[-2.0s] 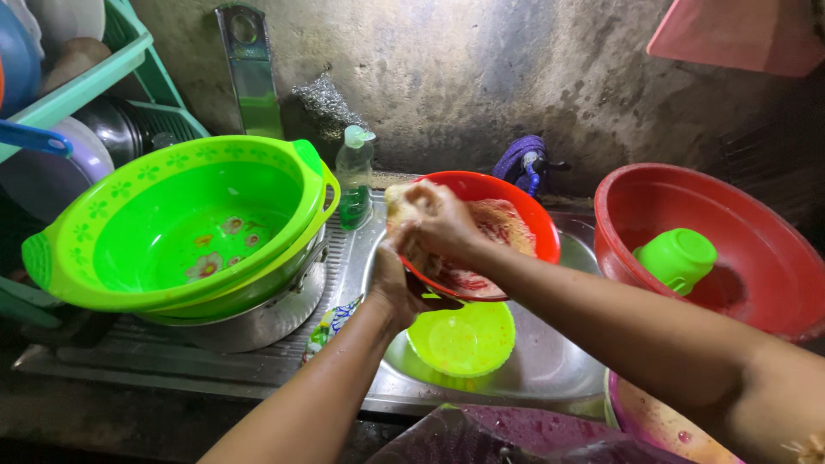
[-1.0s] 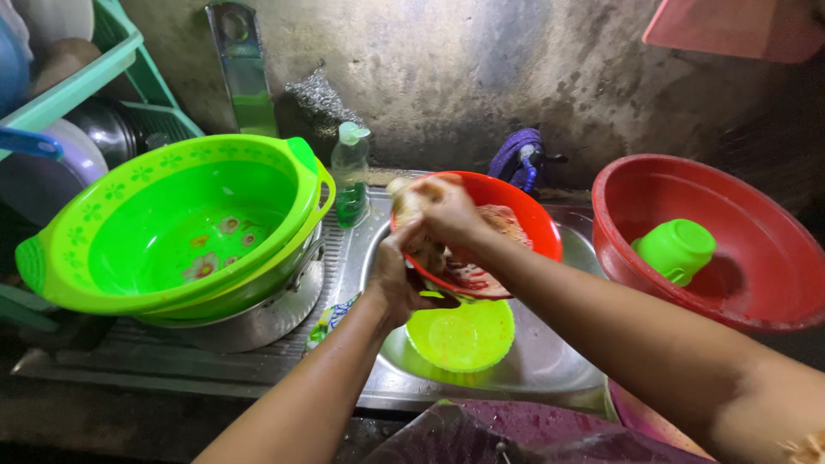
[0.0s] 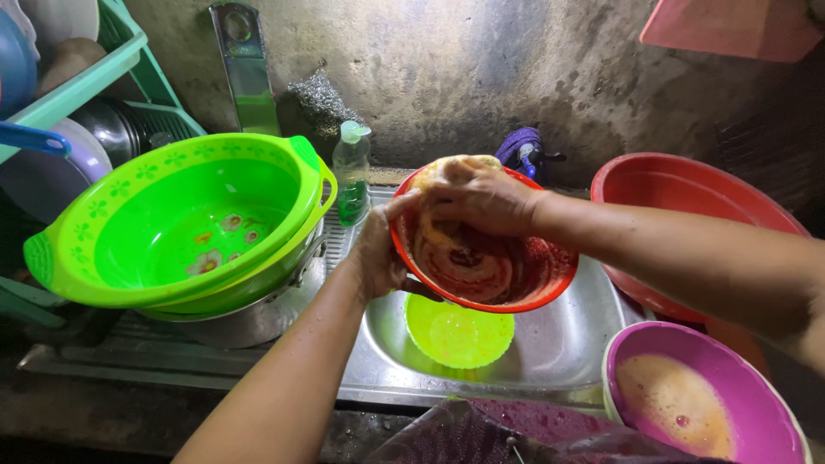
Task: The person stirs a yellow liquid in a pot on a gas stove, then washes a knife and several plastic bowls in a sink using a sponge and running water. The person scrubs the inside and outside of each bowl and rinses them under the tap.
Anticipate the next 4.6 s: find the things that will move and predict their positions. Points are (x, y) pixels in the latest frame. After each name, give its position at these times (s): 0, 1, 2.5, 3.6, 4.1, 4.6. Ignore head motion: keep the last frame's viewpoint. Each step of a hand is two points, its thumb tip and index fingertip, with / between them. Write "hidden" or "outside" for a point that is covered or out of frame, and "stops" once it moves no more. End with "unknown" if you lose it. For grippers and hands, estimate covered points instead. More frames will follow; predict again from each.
small red plastic bowl: (483, 241) (482, 248) (450, 234) (451, 249) (463, 236) (459, 244)
soapy yellow sponge: (449, 183) (446, 208) (534, 186) (460, 165) (508, 172) (455, 151)
left hand: (415, 190)/(453, 208) (418, 207)/(453, 225) (367, 212)/(398, 209) (427, 204)/(438, 214) (439, 195)/(457, 196) (435, 198)/(443, 199)
right hand: (457, 219)/(441, 217) (435, 257)/(425, 227) (517, 183)/(499, 175) (443, 178)/(431, 168) (483, 173)/(476, 175) (454, 173)/(446, 165)

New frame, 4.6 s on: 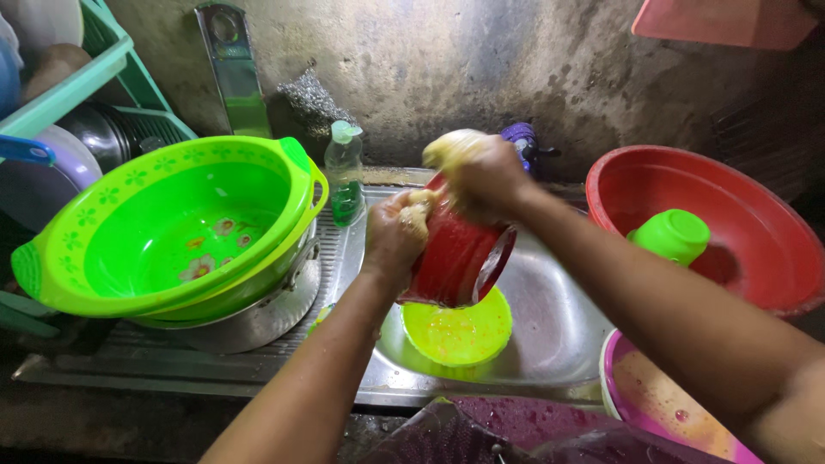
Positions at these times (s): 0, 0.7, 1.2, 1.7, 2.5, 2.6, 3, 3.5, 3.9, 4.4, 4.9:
small red plastic bowl: (456, 247) (473, 237) (470, 230) (464, 252) (475, 249) (474, 258) (467, 256) (428, 237) (440, 251) (443, 247) (455, 254)
soapy yellow sponge: (451, 152) (522, 173) (508, 154) (465, 158) (511, 171) (475, 160) (499, 183) (460, 219) (455, 181) (450, 163) (442, 157)
left hand: (432, 200)/(440, 201) (438, 209)/(450, 211) (433, 194)/(444, 197) (442, 200)/(453, 202) (443, 221)/(460, 217) (453, 223)/(467, 220) (440, 208)/(455, 207) (380, 204)/(398, 190) (387, 200)/(411, 185) (400, 194)/(419, 184) (433, 207)/(442, 210)
right hand: (450, 174)/(443, 166) (498, 167)/(489, 170) (491, 163)/(486, 169) (461, 177)/(467, 174) (496, 165)/(487, 172) (478, 178)/(481, 180) (478, 179)/(468, 177) (450, 242)/(457, 211) (456, 183)/(458, 181) (438, 188)/(450, 174) (436, 173)/(428, 168)

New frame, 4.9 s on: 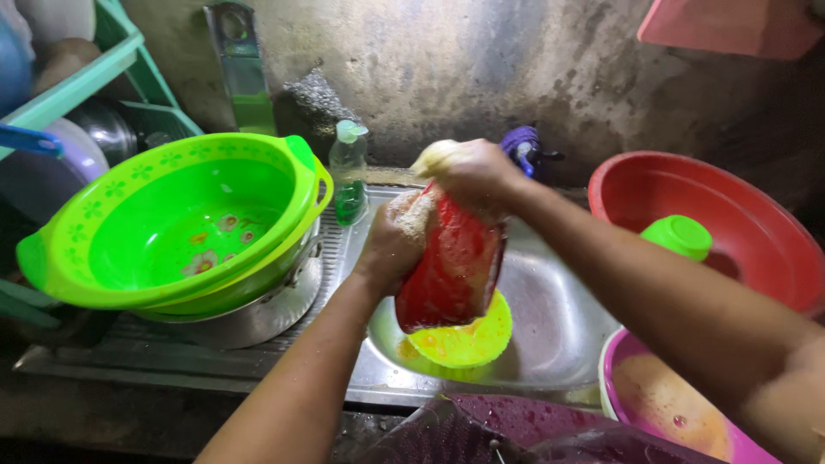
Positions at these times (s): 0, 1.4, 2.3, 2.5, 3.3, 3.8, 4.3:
small red plastic bowl: (451, 258) (452, 237) (463, 239) (447, 234) (436, 201) (419, 216) (421, 212)
soapy yellow sponge: (438, 161) (447, 211) (420, 233) (452, 257) (380, 234) (419, 263) (420, 260)
left hand: (429, 211)/(438, 214) (399, 226)/(415, 201) (394, 219)/(405, 207) (386, 215)/(401, 205) (361, 200)/(375, 191) (352, 210)/(367, 191) (356, 209)/(372, 187)
right hand: (431, 177)/(424, 172) (442, 235)/(437, 203) (422, 237)/(425, 232) (453, 257)/(462, 250) (382, 250)/(377, 239) (432, 295)/(416, 279) (424, 293)/(419, 279)

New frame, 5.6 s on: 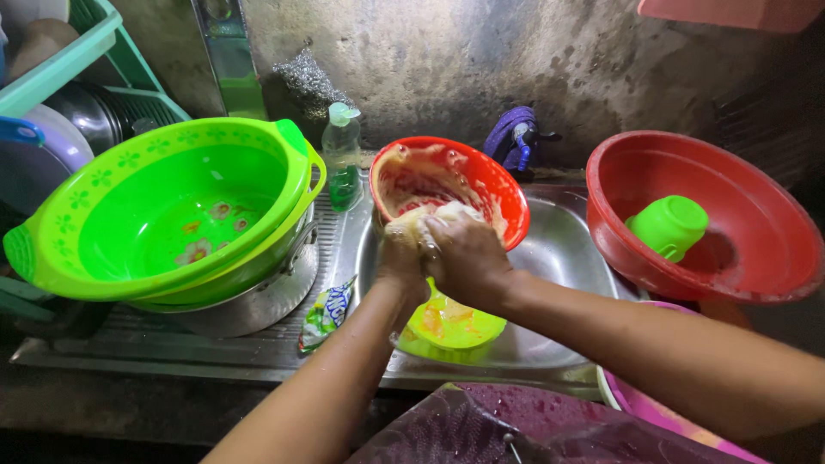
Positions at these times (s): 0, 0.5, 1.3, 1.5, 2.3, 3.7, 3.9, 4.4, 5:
small red plastic bowl: (449, 201) (435, 208) (431, 220) (425, 218) (428, 227) (436, 237) (447, 252) (447, 250) (427, 241)
soapy yellow sponge: (423, 227) (453, 245) (445, 251) (488, 242) (454, 254) (445, 267) (408, 235) (413, 199) (419, 280)
left hand: (412, 207)/(405, 195) (382, 206)/(385, 199) (391, 220)/(397, 211) (382, 214)/(396, 204) (383, 224)/(390, 216) (392, 225)/(402, 215) (395, 221)/(414, 215) (386, 220)/(409, 214) (377, 207)/(405, 210)
right hand: (431, 258)/(427, 235) (438, 289)/(443, 273) (437, 292)/(436, 274) (469, 283)/(459, 272) (438, 306)/(446, 284) (438, 281)/(456, 276) (412, 227)/(415, 221) (414, 233)/(405, 215) (429, 302)/(413, 278)

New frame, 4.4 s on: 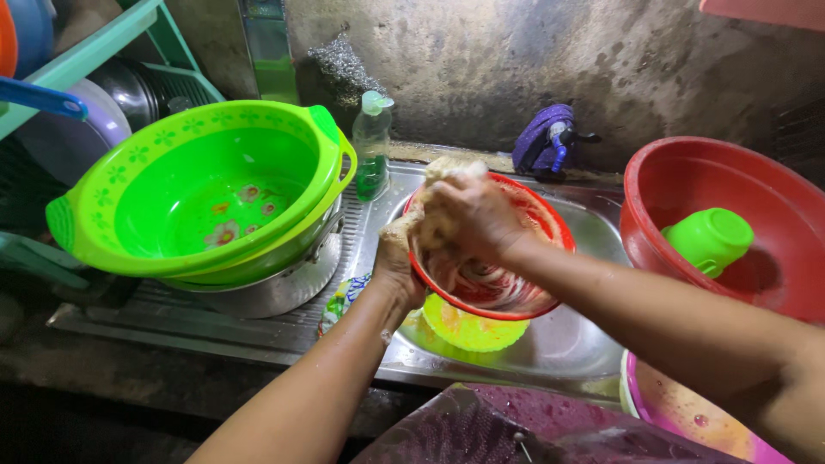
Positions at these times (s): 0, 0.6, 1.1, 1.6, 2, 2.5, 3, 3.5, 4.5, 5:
small red plastic bowl: (491, 247) (468, 234) (539, 206) (542, 230) (537, 254) (524, 291) stops
small lime-green plastic bowl: (474, 320) (474, 320) (478, 283) (458, 270) (452, 223) (461, 228) (507, 243) (499, 240) (474, 232) (496, 246)
soapy yellow sponge: (446, 187) (446, 271) (525, 238) (521, 263) (517, 283) (543, 221) (452, 248) (451, 242) (467, 280) (476, 189)
left hand: (418, 207)/(442, 203) (408, 193)/(437, 197) (444, 283)/(441, 290) (422, 292)/(415, 293) (419, 276)/(421, 263) (432, 263)/(435, 257) (471, 275)/(478, 267) (464, 270)/(465, 249) (434, 257)/(410, 220) (447, 255)/(446, 246)
right hand: (444, 222)/(436, 203) (454, 294)/(440, 268) (523, 251)/(523, 236) (521, 271)/(521, 260) (507, 292)/(509, 283) (534, 239)/(532, 225) (462, 270)/(455, 249) (454, 271)/(440, 254) (485, 288)/(464, 275) (473, 211)/(460, 194)

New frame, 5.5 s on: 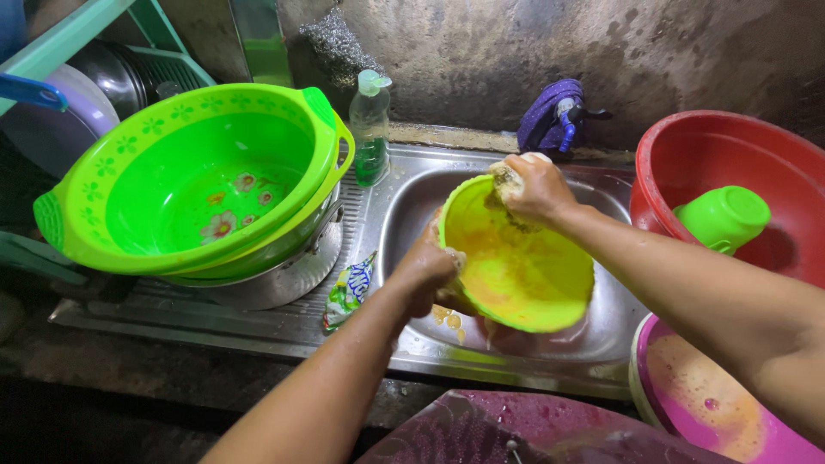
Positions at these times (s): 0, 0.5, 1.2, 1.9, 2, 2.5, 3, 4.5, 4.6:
small lime-green plastic bowl: (516, 254) (518, 252) (450, 214) (449, 238) (455, 253) (477, 245) (481, 250) (484, 245) (479, 257)
soapy yellow sponge: (511, 187) (488, 176) (501, 257) (528, 211) (531, 197) (502, 181) (499, 190) (516, 164) (482, 169)
left hand: (464, 256)/(459, 206) (451, 240)/(450, 196) (413, 233)/(382, 197) (452, 247)/(453, 244) (450, 234)/(450, 235) (471, 197)/(480, 200) (464, 203)/(474, 204) (439, 187)/(454, 182) (461, 190)/(470, 184)
right hand: (492, 193)/(495, 168) (484, 196)/(478, 165) (501, 239)/(488, 245) (524, 180)/(511, 196) (532, 152)/(516, 171) (491, 155)/(496, 159) (478, 171)/(470, 170) (515, 165)/(504, 162) (482, 176)/(476, 166)

